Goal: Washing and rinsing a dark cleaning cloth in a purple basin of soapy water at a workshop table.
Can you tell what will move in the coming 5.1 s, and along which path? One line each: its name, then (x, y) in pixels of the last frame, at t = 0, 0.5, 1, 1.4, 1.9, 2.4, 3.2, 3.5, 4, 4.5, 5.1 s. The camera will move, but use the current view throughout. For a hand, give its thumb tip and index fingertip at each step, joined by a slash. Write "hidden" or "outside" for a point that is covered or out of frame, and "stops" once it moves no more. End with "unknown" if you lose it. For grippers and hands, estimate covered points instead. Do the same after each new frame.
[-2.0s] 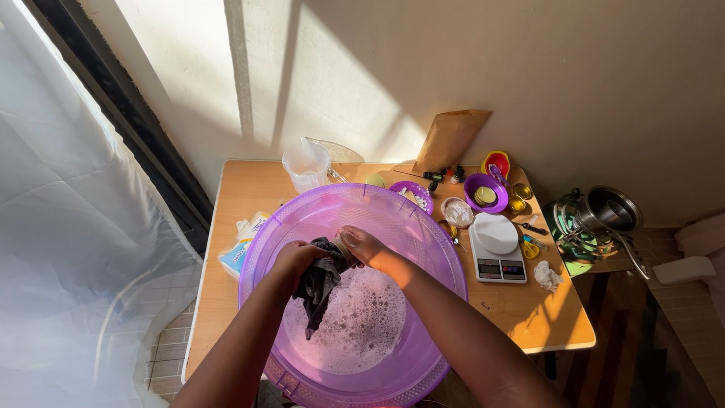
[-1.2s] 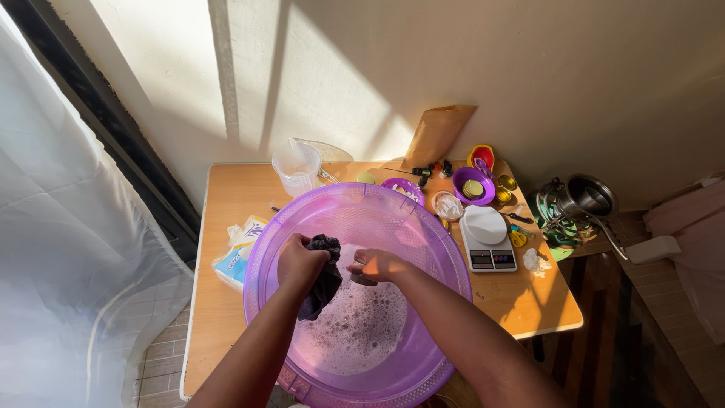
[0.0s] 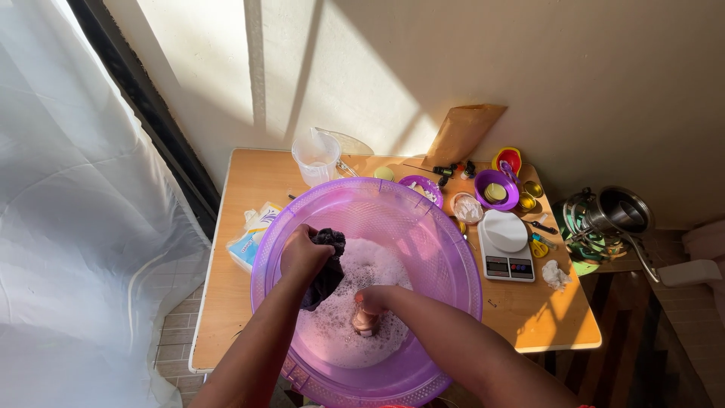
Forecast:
dark cleaning cloth: (326, 267) (328, 263) (328, 262) (329, 262) (328, 264) (327, 262) (325, 225) (330, 232) (337, 251) (335, 259) (347, 252)
small round metal tin: (365, 323) hidden hidden hidden (359, 319) (365, 243) (377, 213) (366, 216) (357, 229) (351, 237) (355, 243)
left hand: (329, 251)/(319, 239) (328, 248)/(319, 232) (329, 249)/(321, 232) (330, 248)/(321, 233) (329, 250)/(320, 235) (329, 246)/(317, 233) (327, 224)/(314, 210) (335, 229)/(321, 216) (343, 244)/(332, 230) (341, 246)/(332, 234) (347, 259)/(353, 245)
right hand: (359, 305)/(359, 306) (360, 357)/(349, 339) (353, 341)/(357, 332) (379, 347)/(357, 336) (365, 313)/(345, 306) (364, 235)/(359, 238) (377, 192)/(353, 205) (373, 200)/(354, 209) (354, 210)/(347, 225) (343, 210)/(338, 225) (346, 224)/(351, 238)

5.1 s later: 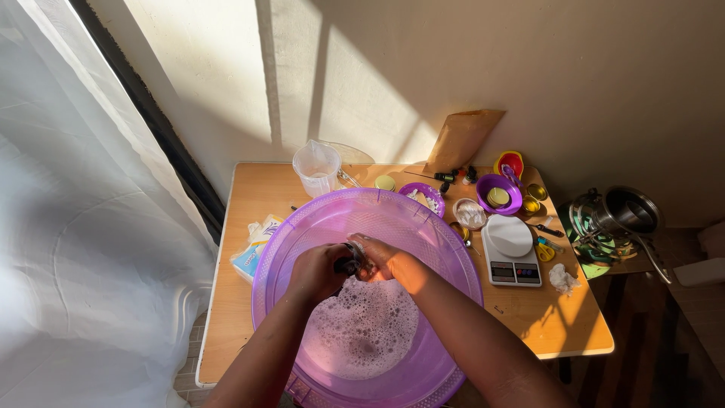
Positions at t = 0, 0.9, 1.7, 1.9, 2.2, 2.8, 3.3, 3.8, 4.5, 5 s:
dark cleaning cloth: (344, 266) (329, 262) (332, 263) (342, 263) (334, 274) (336, 273) (340, 281) (327, 288) (322, 281) (319, 281)
small round metal tin: (353, 256) (352, 241) (343, 249) (352, 255) (349, 246) (354, 241) (354, 251) (349, 249) (351, 260) (352, 268)
left hand: (345, 273)/(351, 258) (331, 248)/(323, 243) (335, 261)/(333, 245) (342, 272)/(346, 254) (341, 257)/(334, 243) (351, 261)/(348, 246) (340, 264)/(342, 255) (317, 263)/(314, 262) (313, 264)/(309, 258) (312, 265)/(307, 260)
right hand: (344, 237)/(349, 252) (361, 229)/(347, 221) (342, 233)/(338, 231) (343, 236)/(339, 249) (346, 230)/(341, 237) (360, 234)/(357, 227) (350, 231)/(348, 242) (337, 244)/(348, 244) (360, 308)/(352, 298) (352, 259)/(342, 259)

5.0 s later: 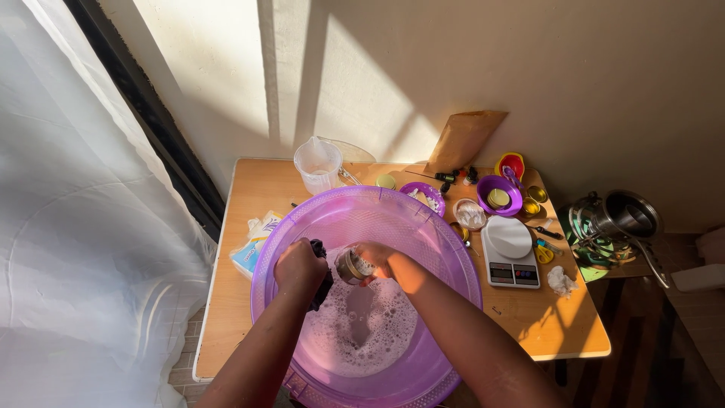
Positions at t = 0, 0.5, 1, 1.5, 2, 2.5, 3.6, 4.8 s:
dark cleaning cloth: (321, 278) (323, 278) (324, 277) (325, 277) (324, 274) (324, 275) (325, 271) (336, 265)
small round metal tin: (353, 265) (360, 227) (354, 229) (361, 267) (382, 327) hidden (340, 302) (350, 234)
left hand: (314, 262)/(309, 256) (314, 262)/(311, 256) (314, 262)/(311, 258) (317, 262)/(312, 256) (319, 260)/(311, 253) (321, 260)/(311, 253) (318, 259)/(311, 253) (348, 255)/(345, 242)
right hand: (353, 256)/(344, 256) (363, 206)/(346, 217) (351, 233)/(345, 209) (350, 276)/(357, 252) (365, 329)/(368, 312) (347, 302)/(346, 296) (333, 287)/(339, 296) (347, 227)/(342, 223)

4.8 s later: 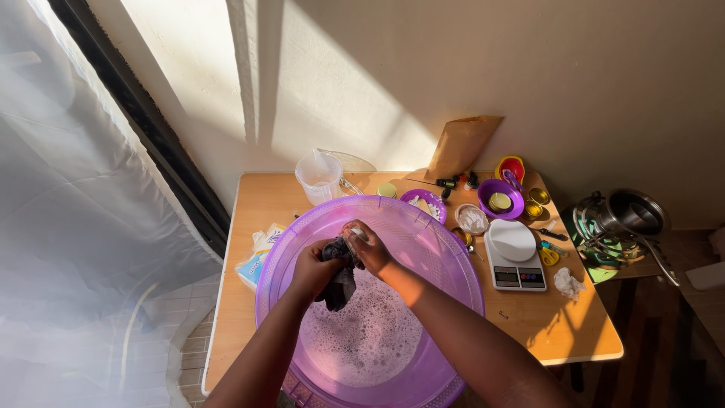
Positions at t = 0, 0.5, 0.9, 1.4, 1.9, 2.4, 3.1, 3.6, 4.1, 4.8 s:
small round metal tin: (351, 241) (349, 240) (353, 246) (361, 272) (358, 314) (360, 262) (356, 237) (359, 238) (362, 243) (350, 254)
left hand: (349, 262)/(346, 250) (344, 251)/(338, 250) (344, 267)/(353, 252) (325, 266)/(327, 250) (325, 266)/(325, 250) (322, 262)/(318, 247) (325, 259)/(319, 247) (326, 255)/(323, 241) (333, 255)/(327, 247) (339, 267)/(345, 247)
right hand: (348, 235)/(343, 231) (344, 238)/(340, 234) (340, 237)/(342, 235) (361, 283)/(357, 265) (360, 314)/(346, 307) (354, 242)/(349, 257) (367, 216)/(344, 234) (364, 219)/(352, 236) (361, 227)/(349, 235) (346, 238)/(344, 254)

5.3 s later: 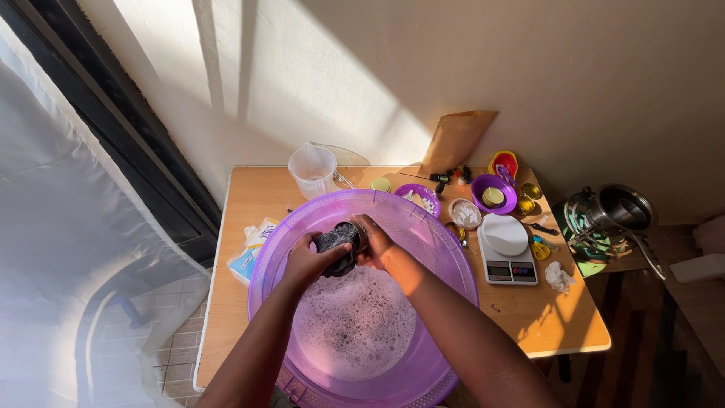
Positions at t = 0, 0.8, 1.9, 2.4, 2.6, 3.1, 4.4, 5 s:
dark cleaning cloth: (335, 248) (331, 255) (323, 290) (320, 282) (325, 278) (326, 270) (350, 256) (339, 258)
small round metal tin: (353, 236) (344, 238) (346, 256) (348, 262) (355, 272) (354, 307) hidden hidden
left hand: (352, 249)/(327, 238) (340, 278)/(325, 244) (351, 280)/(324, 275) (330, 274)/(315, 271) (323, 265)/(314, 266) (322, 258)/(318, 260) (339, 243)/(345, 250) (334, 283)/(339, 277)
right hand: (350, 216)/(348, 237) (337, 239)/(335, 230) (342, 233)/(338, 239) (342, 264)/(343, 250) (356, 290)/(352, 262) (360, 308)/(350, 305) (340, 272)/(334, 259) (332, 251)/(330, 253)

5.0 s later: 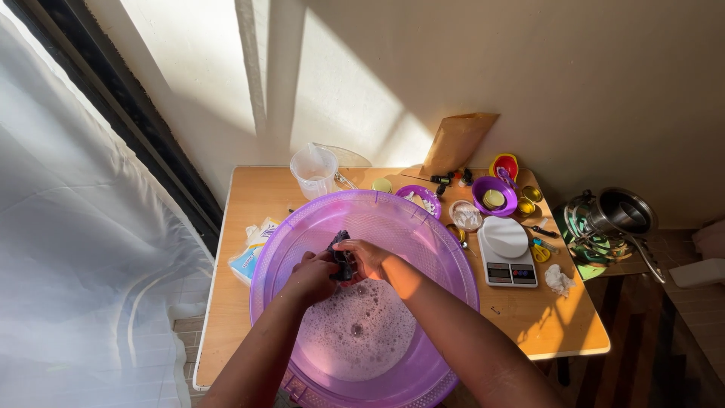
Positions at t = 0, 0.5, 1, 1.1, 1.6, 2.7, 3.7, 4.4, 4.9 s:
dark cleaning cloth: (341, 258) (334, 263) (334, 262) (336, 266) (327, 274) (335, 262) (335, 256) (332, 272) (332, 278)
small round metal tin: hidden (349, 262) (356, 270) (360, 272) (351, 282) hidden (359, 234) (342, 233) (363, 258)
left hand: (336, 283)/(341, 276) (324, 248)/(314, 267) (311, 236)/(325, 278) (318, 236)/(315, 269) (326, 248)/(314, 261) (324, 253)/(314, 258) (314, 261)/(308, 264) (322, 249)/(325, 259) (327, 267)/(327, 251)
right hand: (334, 251)/(332, 253) (342, 259)/(342, 242) (347, 260)/(333, 246) (345, 264)/(330, 247) (346, 273)/(329, 260) (354, 254)/(339, 247) (350, 209)/(340, 225) (340, 234)/(336, 216) (346, 234)/(351, 235)

